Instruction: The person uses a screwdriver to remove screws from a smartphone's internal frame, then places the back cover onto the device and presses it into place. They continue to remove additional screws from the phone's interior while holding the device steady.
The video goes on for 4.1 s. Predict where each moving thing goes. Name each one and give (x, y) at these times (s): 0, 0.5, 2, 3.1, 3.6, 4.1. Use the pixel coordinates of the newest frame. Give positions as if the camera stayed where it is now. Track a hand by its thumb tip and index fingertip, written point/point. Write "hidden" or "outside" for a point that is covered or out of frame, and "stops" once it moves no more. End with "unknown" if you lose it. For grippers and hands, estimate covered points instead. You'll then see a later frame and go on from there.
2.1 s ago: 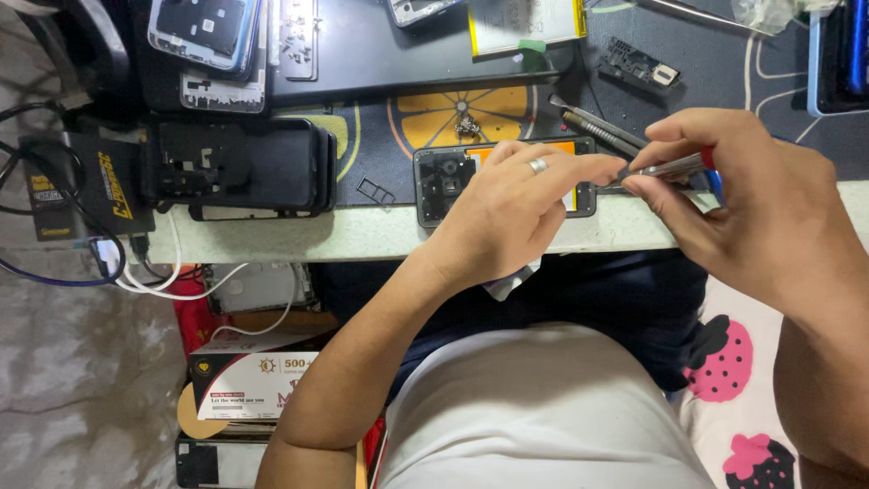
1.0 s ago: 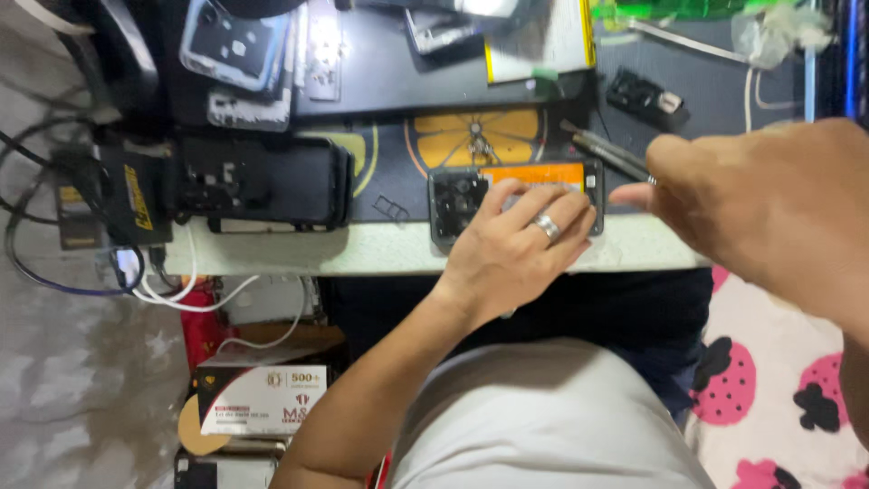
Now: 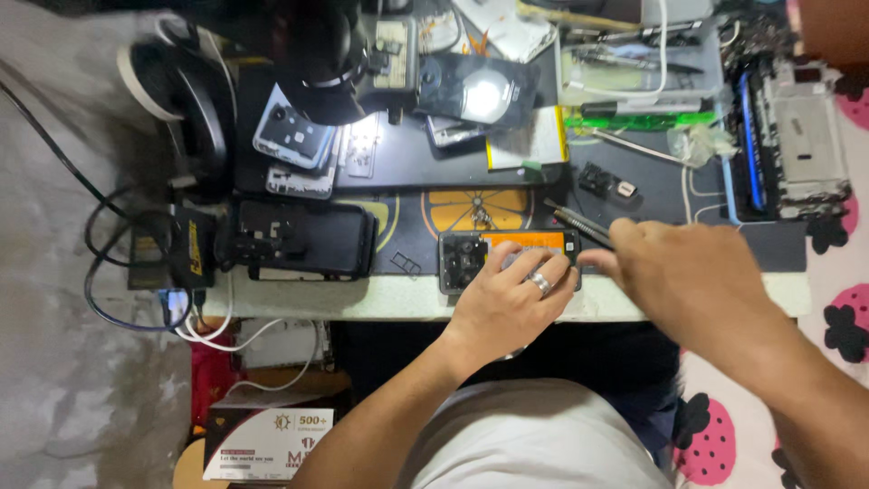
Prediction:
silver precision screwdriver with red cap: (601, 266) (608, 266) (609, 257) (616, 254) (621, 263) (664, 270)
left hand: (556, 292)/(568, 271) (559, 294)/(572, 273) (562, 288)/(572, 265) (566, 294)/(571, 270) (567, 296)/(571, 274) (477, 223)/(482, 222)
right hand: (598, 265)/(643, 257) (602, 273)/(602, 254) (597, 265)/(612, 247) (598, 258)/(626, 239) (600, 268)/(626, 237) (640, 272)/(689, 247)

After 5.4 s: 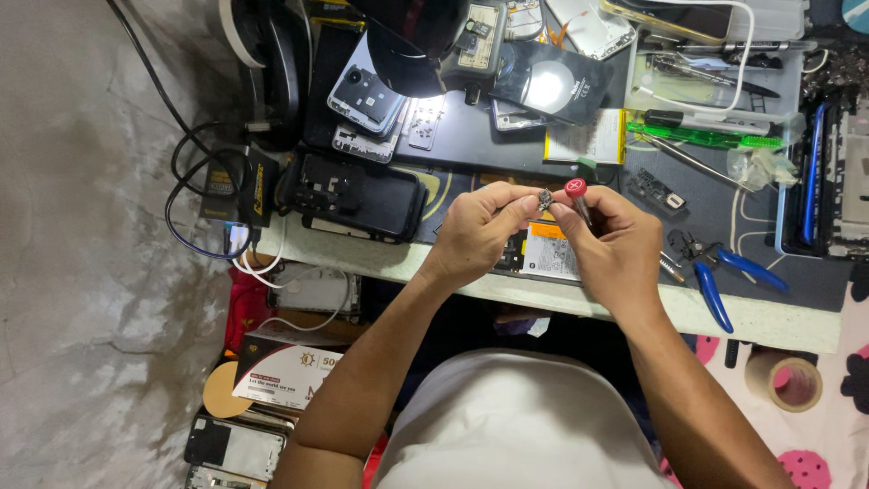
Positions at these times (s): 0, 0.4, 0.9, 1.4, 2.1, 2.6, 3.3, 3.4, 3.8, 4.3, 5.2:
silver precision screwdriver with red cap: (581, 206) (579, 204) (591, 202) (584, 212) (571, 195) (624, 220) (619, 224) (619, 224) (629, 232) (654, 248) (678, 251)
small magnet with cluster of screws: (545, 200) (541, 199) (550, 198) (545, 204) (525, 192) stops
left hand: (534, 201)/(545, 197) (531, 199)/(545, 195) (535, 211)/(538, 197) (532, 213)/(531, 207) (501, 205)/(495, 204) (510, 218)/(513, 206) (495, 212)/(501, 201) (498, 215)/(502, 202) (509, 218)/(513, 204) (546, 226)/(553, 214) (612, 271)/(640, 216)
right hand: (557, 206)/(556, 200) (553, 201)/(556, 201) (562, 200)/(562, 200) (553, 212)/(557, 209) (554, 191)/(561, 186) (607, 214)/(648, 201) (603, 219)/(650, 213) (602, 216)/(650, 214) (615, 225)/(665, 222) (654, 245)/(684, 248) (655, 246)/(690, 231)

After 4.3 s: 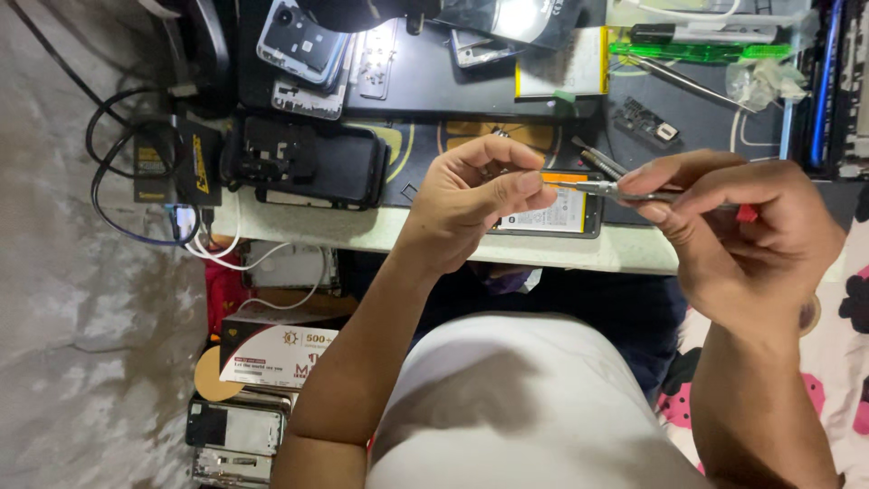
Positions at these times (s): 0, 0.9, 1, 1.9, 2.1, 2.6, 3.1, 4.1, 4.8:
silver precision screwdriver with red cap: (654, 196) (681, 192) (674, 184) (637, 171) (631, 168) (609, 173) (608, 173) (610, 169) (635, 155)
left hand: (528, 178)/(535, 162) (606, 219)/(637, 154) (604, 219)/(632, 152) (601, 218)/(620, 149) (600, 215)/(617, 150) (583, 234)/(571, 199) stops
right hand: (654, 191)/(690, 193) (655, 188)/(696, 167) (644, 182)/(687, 168) (628, 183)/(641, 158) (621, 183)/(638, 157) (618, 172)/(678, 168) (624, 171)/(687, 163) (610, 156)/(640, 135) (612, 162)/(652, 129)

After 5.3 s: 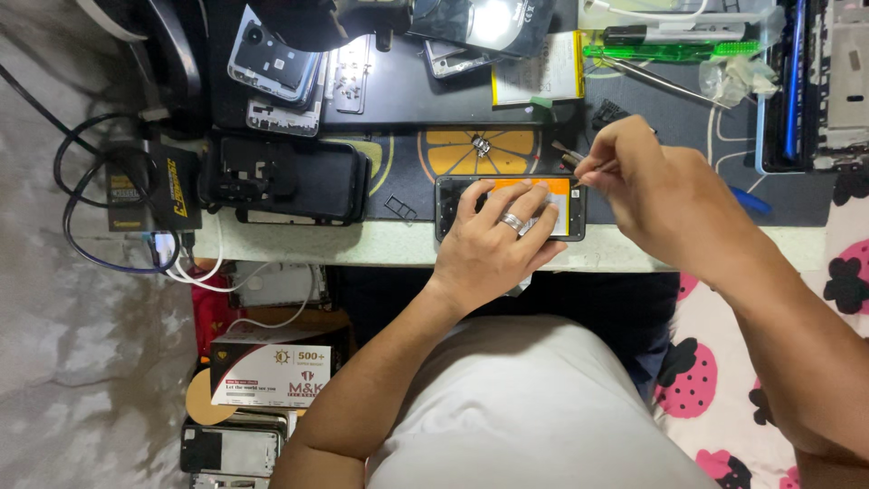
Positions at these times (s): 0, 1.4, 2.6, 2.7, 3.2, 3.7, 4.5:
silver precision screwdriver with red cap: (602, 167) (595, 171) (632, 223) (634, 223) (650, 192) (580, 183) (587, 187)
small magnet with cluster of screws: (481, 144) (481, 144) (486, 151) (487, 150) (508, 167) (533, 186) (534, 190)
left hand: (563, 243)/(550, 210) (560, 244)/(550, 210) (477, 153)/(477, 154) (480, 153)/(474, 157) (494, 169)/(491, 174) (520, 200)/(517, 187) (519, 200)/(519, 176)
right hand: (583, 176)/(605, 147) (581, 182)/(601, 149) (603, 222)/(648, 192) (604, 221)/(648, 191) (633, 197)/(643, 169) (543, 190)/(540, 171) (550, 195)/(544, 178)

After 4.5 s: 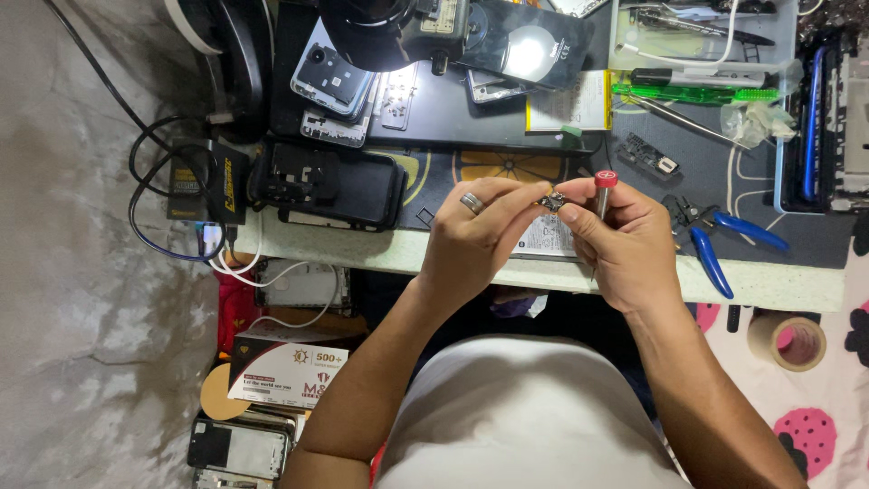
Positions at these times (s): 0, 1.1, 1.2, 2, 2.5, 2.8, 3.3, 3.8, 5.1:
silver precision screwdriver with red cap: (602, 204) (589, 218) (573, 206) (677, 205) (625, 204) (622, 205) (634, 207) (643, 207) (705, 222)
small magnet with cluster of screws: (553, 202) (543, 205) (533, 204) (503, 180) stops
left hand: (538, 210)/(540, 187) (534, 211)/(529, 207) (519, 204)/(515, 200) (501, 206)/(497, 197) (508, 218)/(517, 202) (501, 211)/(509, 196) (509, 207)/(516, 192) (514, 203)/(522, 188) (590, 242)/(593, 224)
right hand: (567, 209)/(562, 194) (548, 219)/(549, 201) (541, 215)/(542, 201) (619, 195)/(619, 180) (605, 201)/(653, 169) (602, 209)/(652, 180) (614, 210)/(664, 182) (624, 208)/(676, 180) (672, 216)/(728, 193)

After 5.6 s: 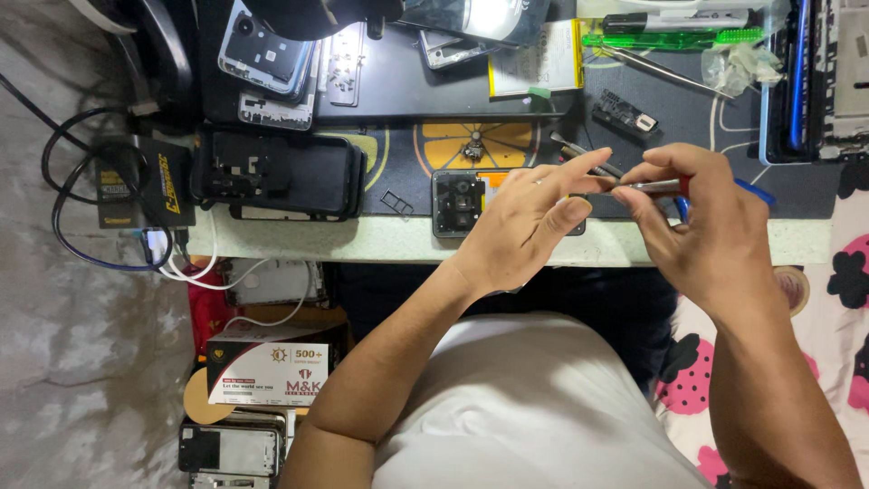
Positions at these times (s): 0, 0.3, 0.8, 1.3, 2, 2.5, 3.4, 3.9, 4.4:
silver precision screwdriver with red cap: (652, 187) (641, 184) (612, 185) (614, 182) (608, 181) (607, 184) (623, 178) (616, 177) (612, 179)
left hand: (586, 207)/(604, 150) (582, 208)/(596, 153) (588, 255)/(576, 180) (557, 257)/(572, 222) (556, 246)/(573, 219) stops
right hand: (621, 191)/(663, 155) (614, 190)/(649, 149) (598, 199)/(620, 174) (604, 185)/(654, 180) (594, 185)/(611, 163) (597, 196)/(612, 155) (599, 180)/(639, 148) (591, 176)/(625, 151) (596, 188)/(619, 155)

